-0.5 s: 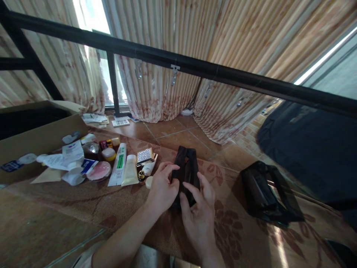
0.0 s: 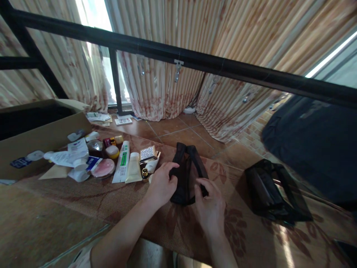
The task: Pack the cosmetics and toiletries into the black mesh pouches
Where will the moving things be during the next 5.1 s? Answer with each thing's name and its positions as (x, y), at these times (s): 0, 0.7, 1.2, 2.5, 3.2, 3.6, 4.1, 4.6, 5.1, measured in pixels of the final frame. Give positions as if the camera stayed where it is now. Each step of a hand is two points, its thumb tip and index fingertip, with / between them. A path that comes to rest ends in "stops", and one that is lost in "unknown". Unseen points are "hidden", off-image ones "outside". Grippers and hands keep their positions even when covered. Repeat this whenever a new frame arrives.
left hand: (171, 177)/(180, 167) (188, 187)/(188, 170) (173, 180)/(181, 168) (175, 190)/(191, 183) (175, 192)/(186, 197) (174, 191)/(183, 195) (175, 194)/(184, 197) (184, 196)/(194, 188) (152, 163)/(155, 156)
right hand: (198, 186)/(195, 181) (200, 184)/(195, 181) (193, 191)/(189, 188) (183, 197)/(179, 196) (195, 202)/(189, 196) (196, 200)/(192, 200) (198, 195)/(196, 189) (197, 186)/(196, 183) (198, 184)/(197, 181)

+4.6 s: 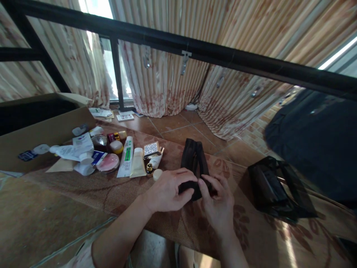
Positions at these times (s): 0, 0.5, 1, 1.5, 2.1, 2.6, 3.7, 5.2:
small dark bottle with gold cap: (150, 168) hidden hidden hidden hidden (149, 157) (164, 172) (166, 173)
left hand: (190, 190)/(200, 183) (157, 158)/(161, 151) (159, 159)/(160, 154) (156, 165)/(156, 159) (151, 168)/(154, 165) (153, 159)/(155, 155) (167, 157)/(179, 163) (170, 159)/(175, 163)

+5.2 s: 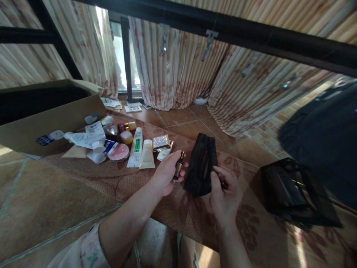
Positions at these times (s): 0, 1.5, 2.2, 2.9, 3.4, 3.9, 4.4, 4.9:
small dark bottle with gold cap: (178, 166) (182, 165) (184, 163) (192, 159) (193, 163) (195, 167) stops
left hand: (182, 152)/(187, 157) (185, 154)/(194, 153) (188, 164)/(193, 147) (198, 163)/(203, 153) (201, 170)/(206, 161) (202, 173)/(206, 165) (200, 171)/(207, 164) (200, 170)/(207, 163)

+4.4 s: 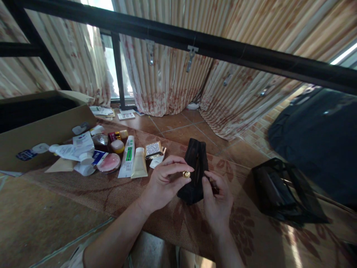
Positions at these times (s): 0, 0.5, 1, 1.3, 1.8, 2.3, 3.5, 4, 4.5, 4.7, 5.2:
small dark bottle with gold cap: (186, 174) (185, 173) (174, 162) (175, 168) (166, 164) (170, 164) (167, 162) (169, 164) (172, 168) stops
left hand: (190, 179)/(196, 171) (190, 177)/(196, 170) (183, 167)/(182, 160) (169, 154)/(170, 150) (160, 157)/(168, 157) (168, 161)/(172, 157) (170, 152)/(170, 152) (167, 152)/(175, 153) (168, 151)/(184, 155) (169, 151)/(185, 156) (171, 153)/(185, 157)

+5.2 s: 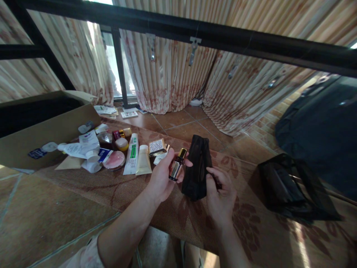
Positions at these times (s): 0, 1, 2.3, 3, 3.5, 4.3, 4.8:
small dark bottle with gold cap: (177, 165) (175, 166) (175, 167) (173, 169) (174, 170) (173, 174) (174, 177)
left hand: (174, 149)/(189, 154) (176, 151)/(187, 156) (182, 156)/(187, 160) (174, 147)/(184, 164) (178, 152)/(184, 166) (174, 149)/(179, 168) (175, 151)/(180, 171)

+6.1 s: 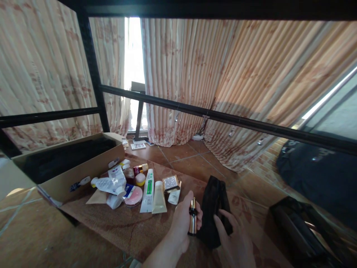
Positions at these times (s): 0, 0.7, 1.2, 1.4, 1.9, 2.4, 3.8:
small dark bottle with gold cap: (192, 217) (198, 216) (200, 216) (198, 215) (196, 214) (186, 207) (189, 205)
left hand: (191, 190)/(200, 211) (199, 192)/(204, 209) (199, 192)/(206, 210) (198, 190)/(204, 209) (196, 191)/(201, 207) (179, 182)/(183, 197) (192, 189)/(189, 193)

